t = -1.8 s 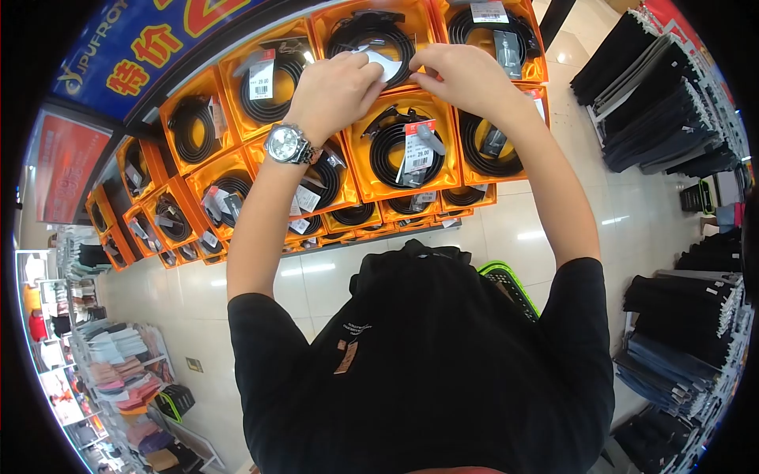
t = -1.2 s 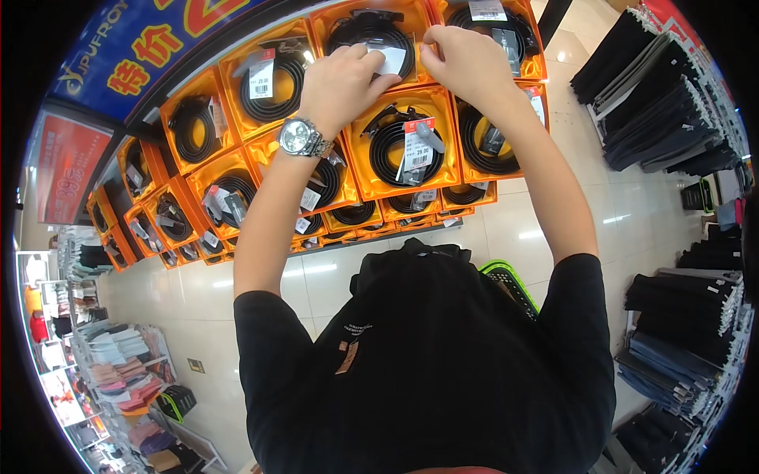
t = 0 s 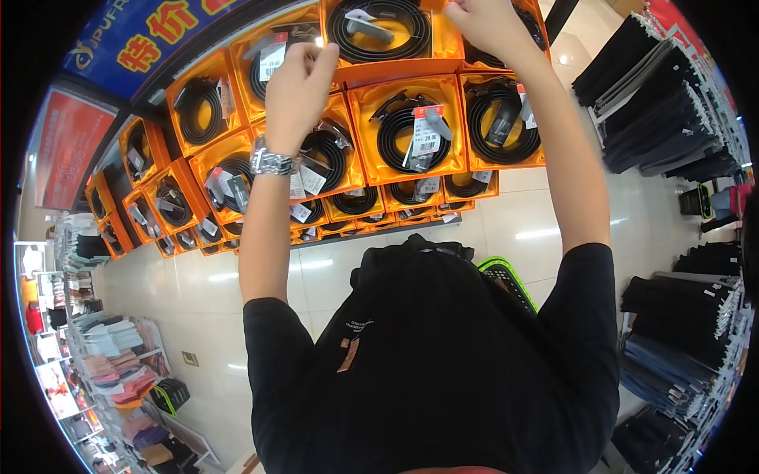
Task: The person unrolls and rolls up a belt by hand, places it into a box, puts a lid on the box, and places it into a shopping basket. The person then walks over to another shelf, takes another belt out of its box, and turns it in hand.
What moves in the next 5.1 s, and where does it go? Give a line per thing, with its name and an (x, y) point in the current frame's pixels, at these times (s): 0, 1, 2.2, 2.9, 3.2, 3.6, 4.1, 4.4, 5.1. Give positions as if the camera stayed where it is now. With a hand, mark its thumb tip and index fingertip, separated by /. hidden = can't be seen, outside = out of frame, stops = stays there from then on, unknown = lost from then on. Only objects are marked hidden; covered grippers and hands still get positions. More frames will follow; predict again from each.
open orange box with yellow satin lining: (389, 31) (370, 190) (293, 234) (273, 252) (279, 254) (277, 258) (284, 257) (265, 275) (320, 269)
coiled black belt with silver buckle and white tag: (379, 28) (375, 198) (296, 243) (276, 261) (282, 262) (280, 265) (287, 264) hidden hidden
orange box lid with black lettering: hidden (396, 56) (381, 34) (364, 34) (335, 67) (256, 137) (355, 187) (308, 245) (328, 266)
left hand: (337, 53)/(323, 62) (347, 235)/(339, 194) (258, 272)/(272, 244) (245, 286)/(258, 260) (248, 287)/(264, 259) (252, 289)/(260, 258) (259, 287)/(268, 255) (266, 295)/(282, 250) (290, 300)/(292, 247)
right hand: (454, 5)/(463, 13) (414, 245)/(404, 224) (364, 10)/outside outside (305, 28)/(313, 21) (241, 121)/(280, 114) (412, 219)/(377, 95) (341, 222)/(339, 180) (359, 249)/(364, 203)

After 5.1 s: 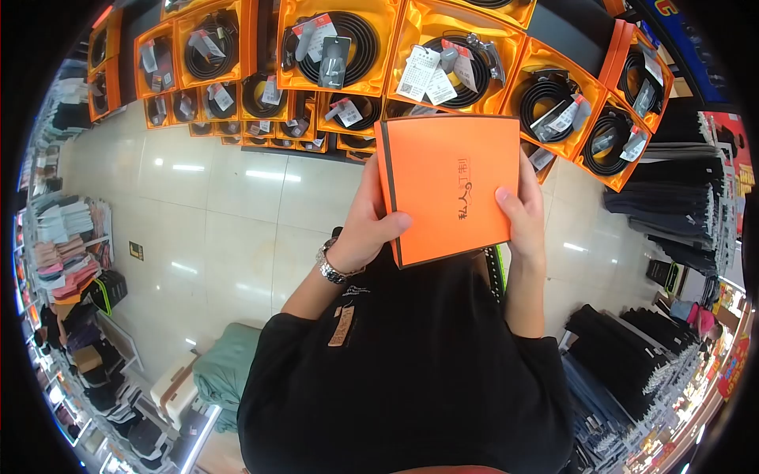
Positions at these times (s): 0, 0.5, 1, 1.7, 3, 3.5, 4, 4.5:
open orange box with yellow satin lining: (446, 190) (416, 184) (407, 220) (443, 274) (458, 285) (454, 283) stops
orange box lid with black lettering: (454, 190) (419, 196) (402, 238) (440, 280) (457, 286) (453, 283) stops
left hand: (409, 215)/(396, 149) (400, 255)/(398, 204) (370, 251)/(374, 204) (425, 268)/(421, 251) (432, 337)/(432, 335) (434, 326)/(435, 327) stops
right hand: (498, 187)/(503, 142) (467, 220)/(486, 172) (417, 253)/(440, 222) (458, 307)/(464, 276) (457, 294)/(466, 287) (453, 291)/(460, 286) stops

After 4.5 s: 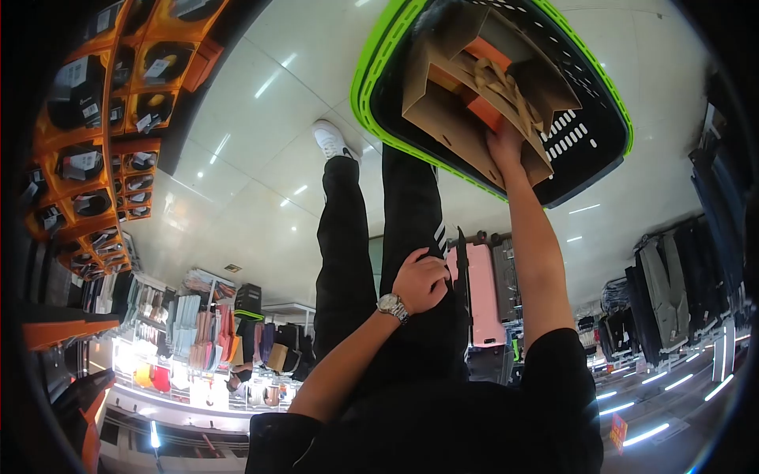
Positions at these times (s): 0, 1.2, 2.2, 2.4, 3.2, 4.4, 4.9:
open orange box with yellow satin lining: (485, 113) (440, 105) (470, 85) (460, 93) (451, 80) (486, 144) (475, 113)
orange box lid with black lettering: (484, 115) (438, 115) (463, 93) (455, 100) (445, 91) (487, 144) (471, 108)
left hand: (441, 279)/(446, 279) (435, 283)/(437, 283) (419, 282)/(425, 281) (423, 282)/(430, 281) stops
right hand: (487, 130)/(504, 105) (447, 123)/(459, 96) (514, 69)/(500, 58) (517, 76)/(505, 63) (468, 107)/(488, 83) (517, 148)/(513, 151) (494, 125)/(514, 127)

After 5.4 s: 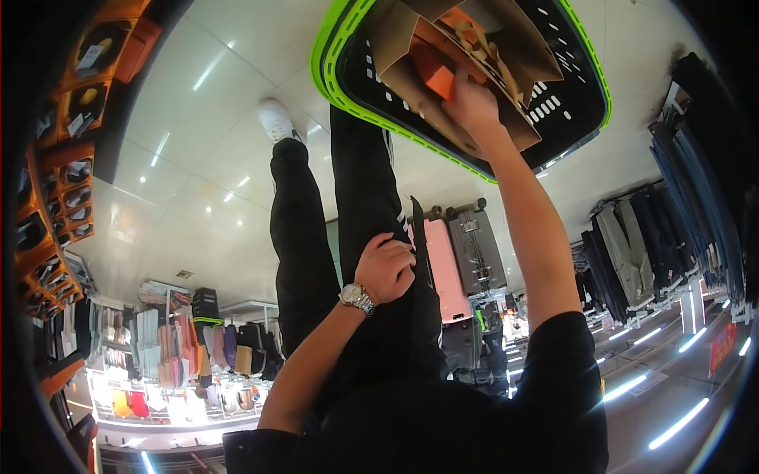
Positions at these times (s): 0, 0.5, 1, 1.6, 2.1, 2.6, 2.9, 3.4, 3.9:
orange box lid with black lettering: (441, 70) (453, 75) (449, 74) (451, 68) (454, 69) (458, 88) (460, 104) (466, 142) hidden
right hand: (448, 100)/(461, 75) (466, 99)/(476, 73) (453, 95)/(465, 69) (449, 85)/(460, 62) (458, 74)/(464, 65) (448, 73)/(453, 61) (448, 102)/(445, 94) (480, 240)/(473, 241) (317, 324)/(333, 316)

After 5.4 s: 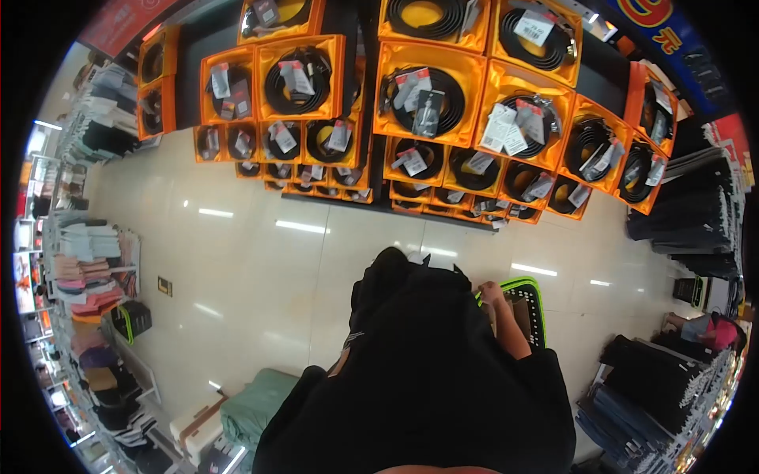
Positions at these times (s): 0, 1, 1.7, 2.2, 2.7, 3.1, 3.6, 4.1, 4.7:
left hand: (347, 345)/(347, 346) (313, 385)/(316, 384) (247, 297)/(251, 297) (208, 285)/(211, 286) (192, 278)/(193, 280) (143, 225)/(146, 226) (155, 214)/(157, 215) (152, 160)/(154, 162) (158, 128)/(159, 128)
right hand: (477, 286)/(479, 288) (348, 277)/(352, 277) (349, 265)/(353, 262) (251, 197)/(257, 199) (238, 211)/(243, 213) (187, 184)/(192, 187) (202, 172)/(205, 176) (182, 129)/(185, 132) (157, 79)/(161, 81)

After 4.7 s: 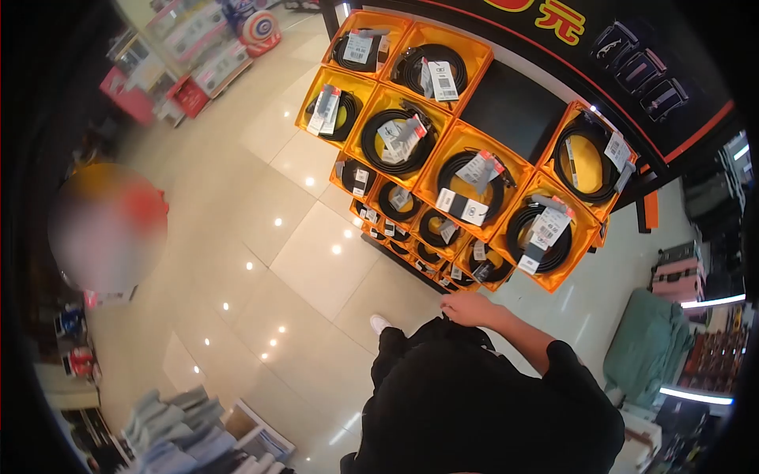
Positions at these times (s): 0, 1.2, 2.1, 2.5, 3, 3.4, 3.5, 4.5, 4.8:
coiled black belt with glossy black buckle: (359, 50) (359, 50) (358, 49) (376, 56) (352, 42) (316, 89) (314, 100) (365, 286) (382, 298)
orange display box holding a tagged black belt: (435, 70) (470, 83) (514, 109) stops
left hand: (381, 407)/(378, 406) (310, 73)/(314, 69) (325, 65)/(330, 51) (324, 76)/(328, 55) (311, 72)/(313, 50) (290, 102)/(300, 67) (293, 107)/(298, 74) (336, 302)/(361, 265) (352, 316)/(380, 274)
right hand: (449, 309)/(447, 308) (507, 108)/(502, 101) (352, 37)/(363, 22) (371, 40)/(375, 32) (347, 30)/(353, 14) (310, 75)/(310, 51) (310, 87)/(310, 60) (322, 305)/(357, 278) (351, 327)/(384, 294)

